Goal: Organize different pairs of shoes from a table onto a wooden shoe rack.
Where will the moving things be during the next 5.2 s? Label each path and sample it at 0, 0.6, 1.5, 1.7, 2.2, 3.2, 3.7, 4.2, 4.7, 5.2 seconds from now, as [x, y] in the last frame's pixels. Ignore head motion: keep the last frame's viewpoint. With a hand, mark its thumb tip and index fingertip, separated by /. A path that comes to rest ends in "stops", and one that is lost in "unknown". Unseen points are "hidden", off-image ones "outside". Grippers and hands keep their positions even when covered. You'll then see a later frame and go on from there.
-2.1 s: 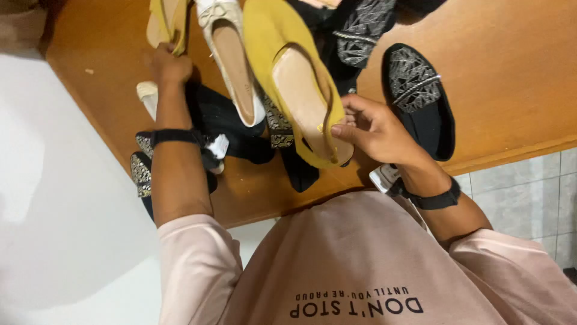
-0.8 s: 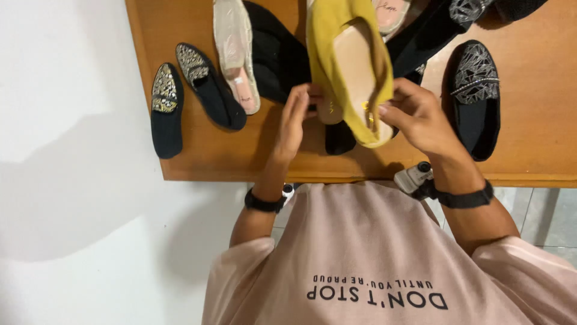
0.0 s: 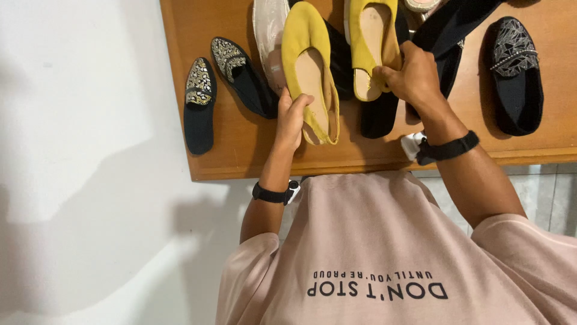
yellow slingback flat shoe: [309, 72] [312, 64] [362, 43] [384, 61] [542, 95] outside outside outside outside outside
yellow slingback flat shoe: [372, 41] [383, 59] [434, 48] [445, 62] outside outside outside outside outside outside
left hand: [310, 98]/[308, 81] [307, 86]/[308, 72] [341, 80]/[349, 56] [369, 93]/[374, 64] [495, 133]/[532, 89] outside outside outside outside outside
right hand: [377, 71]/[399, 62] [390, 85]/[392, 77] [414, 96]/[443, 58] [411, 116]/[447, 77] [518, 167]/outside outside outside outside outside outside

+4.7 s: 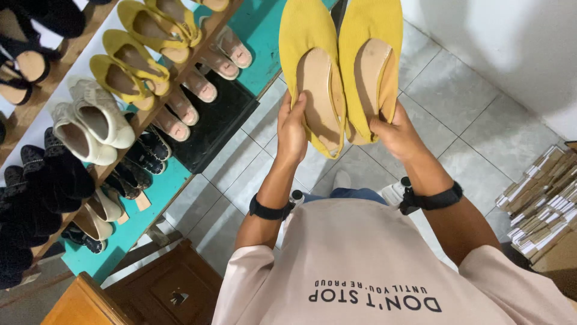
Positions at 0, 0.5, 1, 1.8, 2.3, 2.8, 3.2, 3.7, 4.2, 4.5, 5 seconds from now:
yellow slingback flat shoe: [313, 74] [320, 40] outside outside outside outside outside stops
yellow slingback flat shoe: [371, 63] outside outside outside outside outside outside outside outside outside outside
left hand: [302, 96]/[303, 81] [328, 26]/[323, 15] outside outside outside outside outside outside outside outside outside
right hand: [368, 121]/[363, 92] [380, 43]/[379, 13] outside outside outside outside outside outside outside outside outside

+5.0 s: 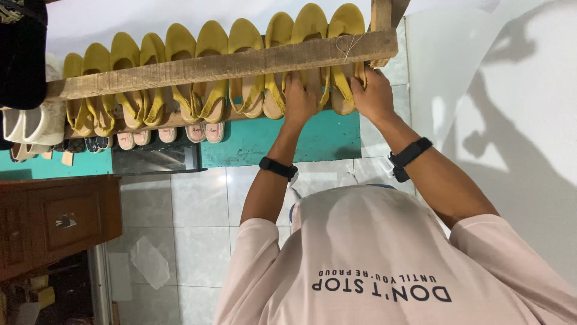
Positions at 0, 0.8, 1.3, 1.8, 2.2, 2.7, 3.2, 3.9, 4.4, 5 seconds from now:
yellow slingback flat shoe: [310, 57] [312, 62] [314, 73] [315, 75] [324, 56] [324, 56] hidden hidden hidden hidden
yellow slingback flat shoe: [345, 59] [344, 64] [343, 76] [334, 82] [305, 96] hidden hidden hidden hidden hidden
left hand: [308, 83]/[297, 63] [306, 95]/[293, 70] [312, 105]/[298, 80] [309, 117]/[300, 90] [250, 147]/[250, 135] [118, 247]/[118, 238] outside outside outside outside
right hand: [351, 80]/[358, 75] [349, 93]/[360, 72] [344, 106]/[346, 85] [342, 112]/[341, 85] [269, 135]/[262, 125] [124, 231]/[117, 232] [58, 283]/[55, 286] outside outside outside

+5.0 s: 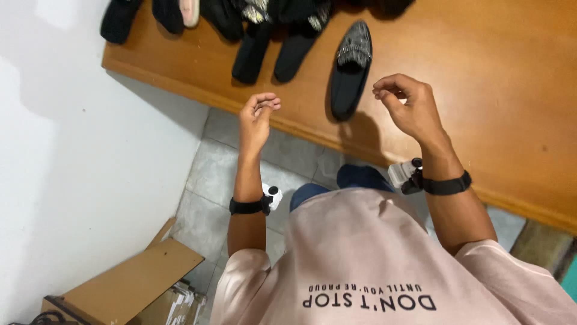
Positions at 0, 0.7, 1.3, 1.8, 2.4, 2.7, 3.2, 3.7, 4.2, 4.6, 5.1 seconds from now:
black loafer with gold embroidery: [253, 41] [253, 41] [274, 41] [272, 40] [268, 44] [253, 56] [323, 60] [407, 102] [413, 101] stops
black loafer with gold embroidery: [300, 43] [300, 43] [302, 55] [308, 59] [318, 61] [355, 76] [429, 114] [451, 121] [461, 118] [448, 103] [448, 103]
black loafer with silver geometric pattern: hidden [324, 14] [324, 14] [324, 14] [324, 14] [324, 14] [324, 14] [324, 14] [324, 14] [324, 14] [318, 44]
left hand: [271, 102]/[275, 96] [230, 48]/[229, 42] [243, 57]/[243, 44] [244, 57]/[246, 44] [242, 62]/[243, 48] [222, 61]/[229, 49] [288, 69]/[293, 57] [386, 108]/[386, 96] [384, 99]/[387, 96] [304, 31]/[296, 15] [305, 35]/[300, 18]
right hand: [384, 91]/[379, 86] [311, 6]/[309, 3] [288, 51]/[296, 50] [293, 67]/[298, 64] [314, 70]/[314, 60] [356, 98]/[366, 75] [428, 142]/[441, 130] [455, 158]/[474, 144] [473, 134]/[483, 124] [406, 90]/[410, 79] [343, 102]/[359, 88]

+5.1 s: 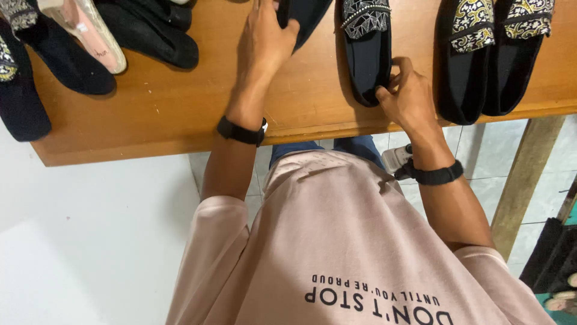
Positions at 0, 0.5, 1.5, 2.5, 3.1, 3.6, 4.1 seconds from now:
black loafer with silver geometric pattern: [305, 14] [341, 44] [348, 50] [566, 140] outside outside outside
black loafer with silver geometric pattern: [367, 41] [410, 42] [395, 50] outside outside outside outside
left hand: [293, 19]/outside [322, 97]/[311, 61] [347, 93]/[329, 72] [535, 215]/outside outside outside outside
right hand: [381, 89]/[394, 62] [413, 98]/[424, 83] [389, 110]/[409, 77] [526, 240]/outside [556, 235]/outside [552, 323]/outside outside

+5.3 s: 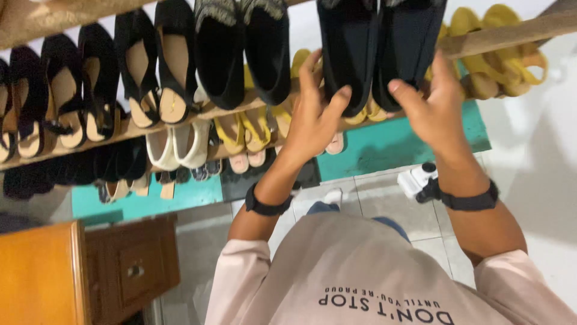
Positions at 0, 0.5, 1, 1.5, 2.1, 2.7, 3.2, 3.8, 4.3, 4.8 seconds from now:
black loafer with silver geometric pattern: [348, 47] [339, 19] [358, 3] [359, 9] [351, 29] [353, 37] [335, 66] hidden hidden hidden
black loafer with silver geometric pattern: [408, 45] [392, 11] outside [404, 1] [395, 18] [395, 25] [383, 36] hidden hidden hidden
left hand: [346, 88]/[318, 47] [328, 58]/[306, 35] [364, 52]/[330, 23] [349, 70]/[345, 44] [337, 73]/[332, 57] [342, 67]/[326, 48] [310, 157]/[295, 141] outside outside outside
right hand: [396, 85]/[413, 49] [399, 44]/outside [403, 35]/outside [402, 35]/outside [373, 73]/[400, 8] [375, 72]/[398, 22] [386, 94]/[393, 62] outside outside outside

